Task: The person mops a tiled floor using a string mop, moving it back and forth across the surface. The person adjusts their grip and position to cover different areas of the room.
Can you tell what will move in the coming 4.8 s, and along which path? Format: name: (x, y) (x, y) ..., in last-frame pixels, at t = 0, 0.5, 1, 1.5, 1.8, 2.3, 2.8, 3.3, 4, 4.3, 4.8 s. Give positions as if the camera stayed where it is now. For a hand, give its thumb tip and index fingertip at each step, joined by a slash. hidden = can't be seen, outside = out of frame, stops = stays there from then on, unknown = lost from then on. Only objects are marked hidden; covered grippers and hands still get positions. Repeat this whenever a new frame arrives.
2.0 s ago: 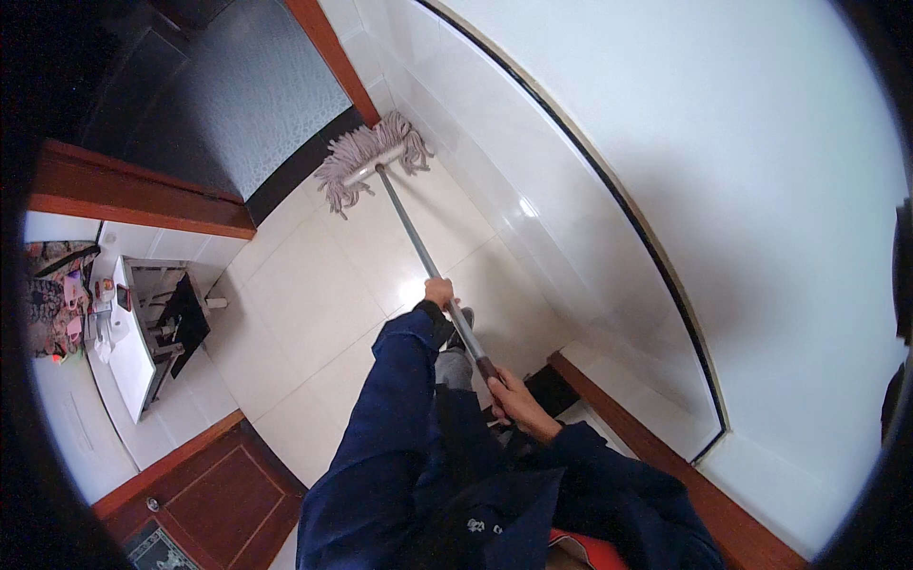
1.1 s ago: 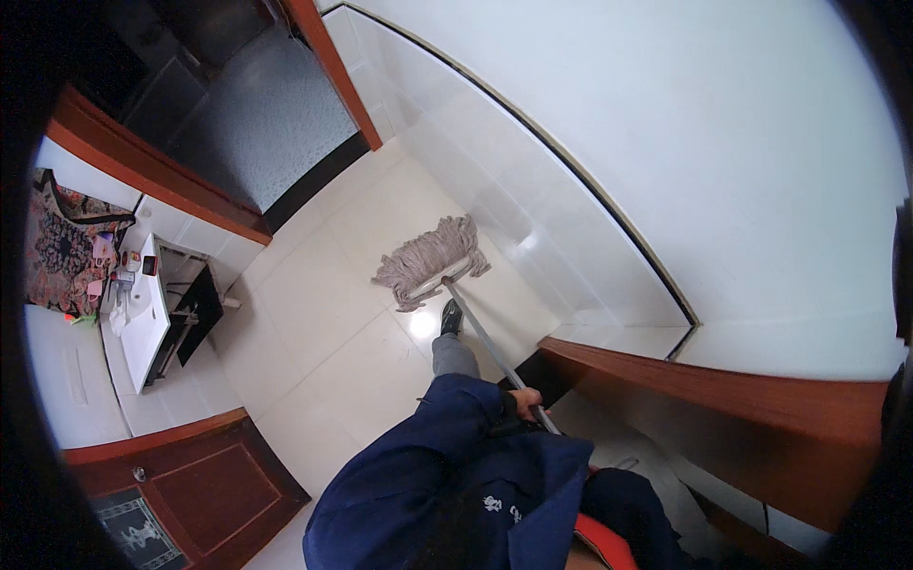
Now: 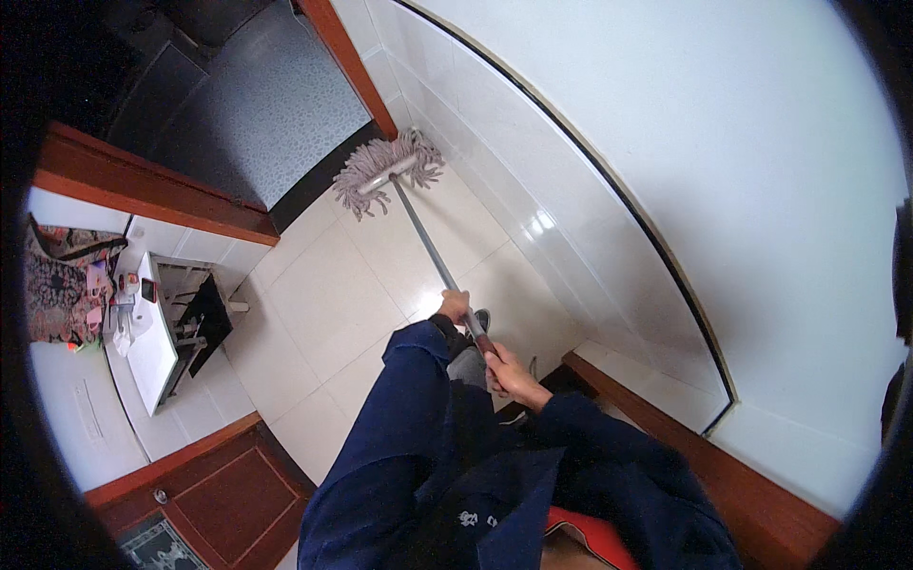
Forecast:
string mop with gray handle: (419, 228) (496, 362) (486, 344) (411, 210) (414, 215) (507, 336) (533, 378) (492, 302) (513, 356) (488, 300) (446, 231)
left hand: (474, 313)/(469, 306) (572, 435)/(563, 442) (551, 436)/(544, 431) (451, 279)/(446, 277) (447, 285)/(447, 278) (550, 418)/(550, 411) (580, 474)/(581, 463) (532, 414)/(535, 401) (558, 476)/(562, 461) (543, 425)/(542, 413) (479, 307)/(473, 301)
right hand: (489, 356)/(484, 353) (603, 496)/(600, 483) (589, 498)/(589, 485) (479, 340)/(478, 327) (485, 342)/(482, 331) (601, 495)/(594, 483) (606, 529)/(606, 517) (571, 490)/(575, 473) (591, 533)/(591, 522) (586, 492)/(585, 483) (527, 379)/(524, 370)

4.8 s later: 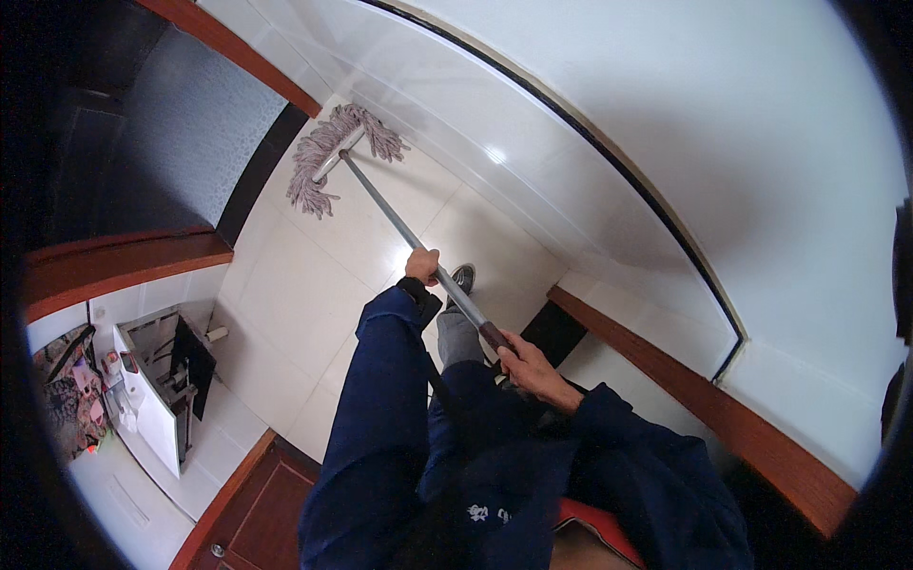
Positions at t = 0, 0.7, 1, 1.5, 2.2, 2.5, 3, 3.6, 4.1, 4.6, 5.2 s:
string mop with gray handle: (381, 204) (502, 332) (490, 315) (373, 191) (475, 295) (547, 379) (482, 371) (384, 307) (402, 297) (401, 311) (402, 260)
left hand: (442, 271)/(434, 266) (575, 402)/(569, 401) (571, 387)/(564, 391) (441, 267)/(437, 256) (543, 362)/(540, 355) (610, 409)/(607, 405) (560, 363)/(561, 369) (462, 418)/(482, 422) (515, 472)/(531, 477) (553, 508)/(571, 502) (521, 396)/(532, 399)
right hand: (506, 353)/(501, 341) (626, 473)/(623, 459) (622, 464)/(619, 451) (506, 335)/(498, 324) (615, 448)/(606, 434) (670, 488)/(665, 472) (624, 489)/(615, 460) (437, 375)/(451, 356) (484, 361)/(476, 360) (488, 384)/(498, 365) (458, 304)/(461, 293)

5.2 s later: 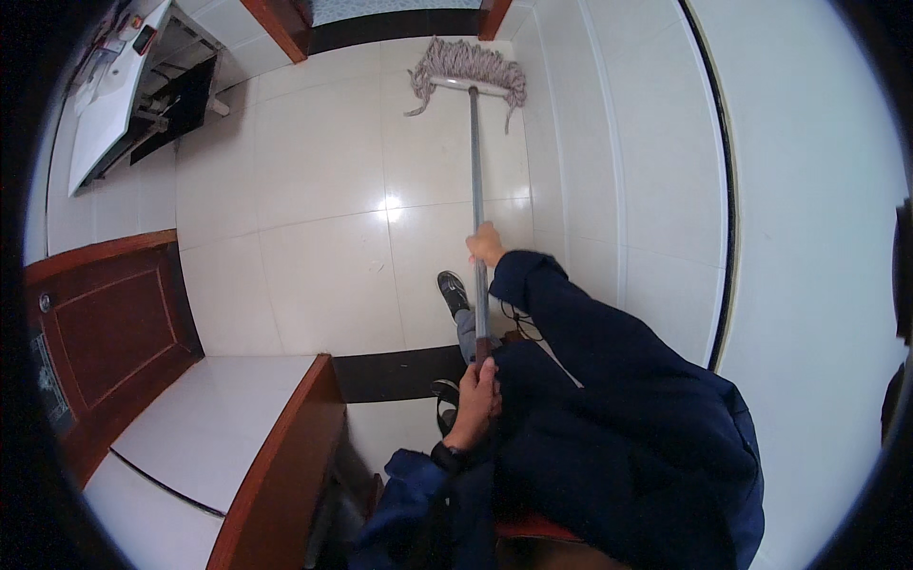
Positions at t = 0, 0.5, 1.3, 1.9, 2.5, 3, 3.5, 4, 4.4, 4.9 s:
string mop with gray handle: (476, 157) (475, 201) (463, 260) (451, 151) (396, 364) (393, 502) (280, 357) (263, 334) (277, 409) (376, 469)
left hand: (492, 361)/(496, 371) (472, 414)/(476, 423) (459, 501)/(470, 506) (458, 322)/(468, 340) (464, 546)/(473, 546) outside (408, 526)/(397, 513) (370, 446)/(376, 450) (402, 487)/(409, 487) outside
right hand: (472, 238)/(480, 233) (453, 280)/(461, 279) (451, 374)/(456, 376) (449, 193)/(455, 201) (414, 391)/(426, 389) (409, 532)/(418, 532) (324, 363)/(333, 376) (316, 339)/(326, 336) (326, 394)/(336, 385) (407, 428)/(416, 425)

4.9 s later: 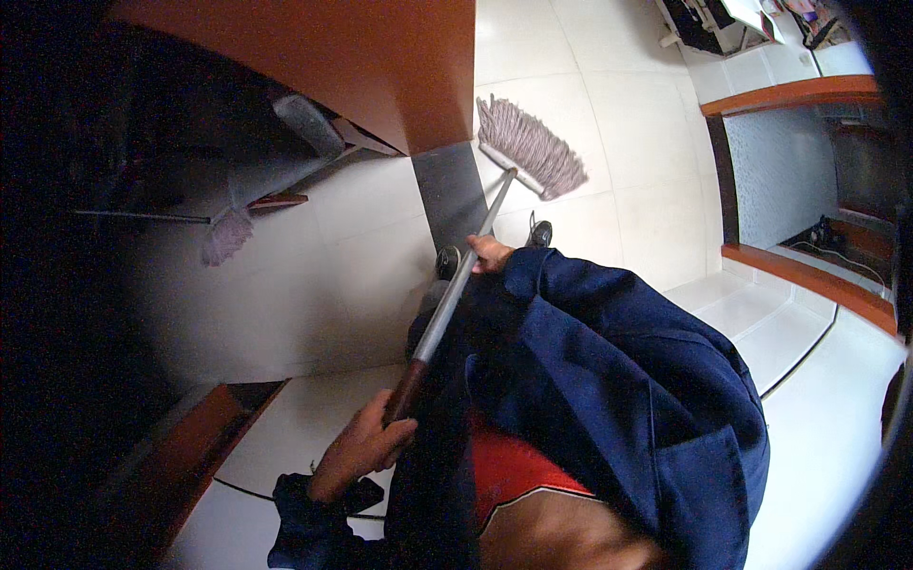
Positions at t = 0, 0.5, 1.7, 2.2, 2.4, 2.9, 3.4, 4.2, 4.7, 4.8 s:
string mop with gray handle: (486, 225) (335, 303) (646, 211) (496, 207) (487, 200) (633, 117) (637, 108) (506, 155) (621, 79) (631, 77)
left hand: (413, 422)/(402, 402) (287, 530)/(282, 480) (565, 264)/(555, 281) (366, 285)/(360, 300) (368, 271)/(361, 289) (559, 162)/(548, 184) (559, 160)/(554, 180) (346, 255)/(347, 271) (550, 142)/(543, 161) (577, 133)/(575, 151)
right hand: (462, 239)/(463, 247) (329, 308)/(333, 317) (570, 227)/(589, 237) (399, 238)/(439, 243) (396, 234)/(434, 237) (559, 143)/(575, 151) (571, 137)/(571, 150) (402, 212)/(401, 216) (549, 127)/(548, 133) (571, 121)/(569, 128)

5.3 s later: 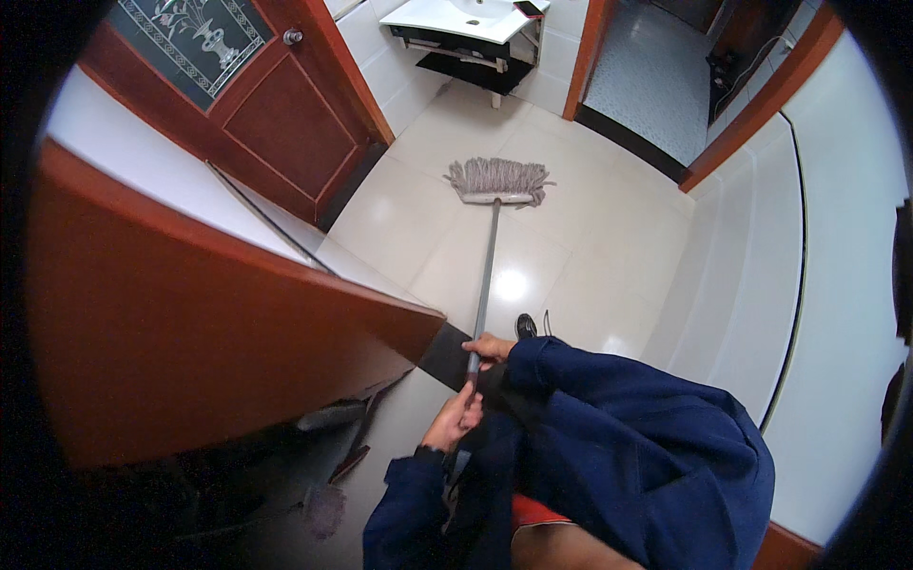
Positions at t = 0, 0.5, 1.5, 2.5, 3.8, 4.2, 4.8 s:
string mop with gray handle: (491, 251) (483, 371) (559, 223) (569, 284) (557, 330) (628, 252) (649, 228)
left hand: (470, 384)/(478, 400) (416, 523)/(421, 538) (537, 322)/(537, 340) (487, 430)/(474, 441) unknown
right hand: (463, 347)/(472, 355) (448, 428)/(451, 435) (537, 286)/(537, 291) (512, 351)/(512, 352) (485, 391)/(477, 403) (601, 300)/(592, 316) (611, 281)/(608, 289)

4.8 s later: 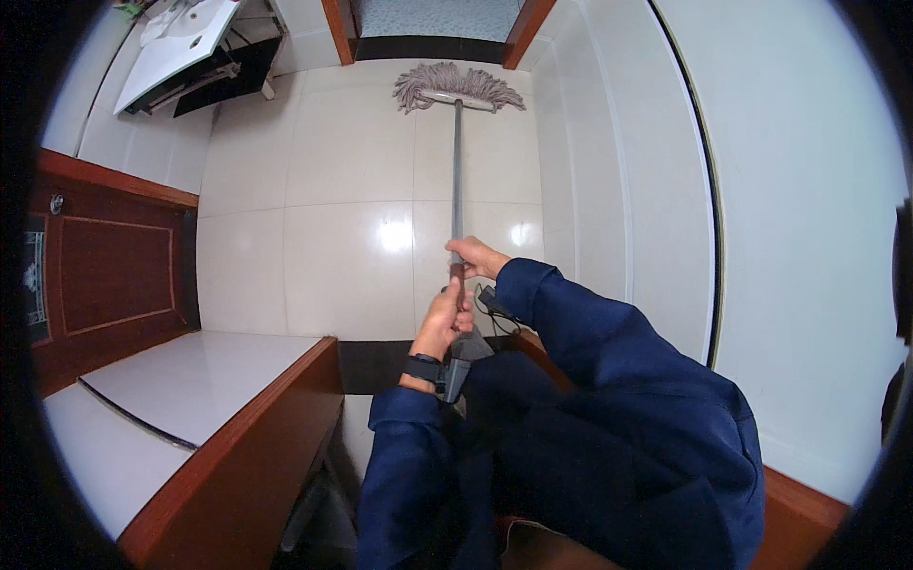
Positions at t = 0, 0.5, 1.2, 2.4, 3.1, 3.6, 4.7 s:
string mop with gray handle: (458, 161) (455, 319) (488, 241) (489, 357) (456, 416) (511, 379) (492, 409)
left hand: (452, 281)/(468, 298) (408, 482)/(415, 497) (454, 445)/(462, 464) (425, 541)/(429, 550) outside (465, 550)/(455, 547) (443, 568)/(435, 557)
right hand: (444, 248)/(447, 257) (414, 398)/(420, 407) (464, 313)/(469, 318) (446, 427)/(448, 409) (401, 443)/(403, 445) (465, 414)/(469, 407) (446, 429)/(446, 430)

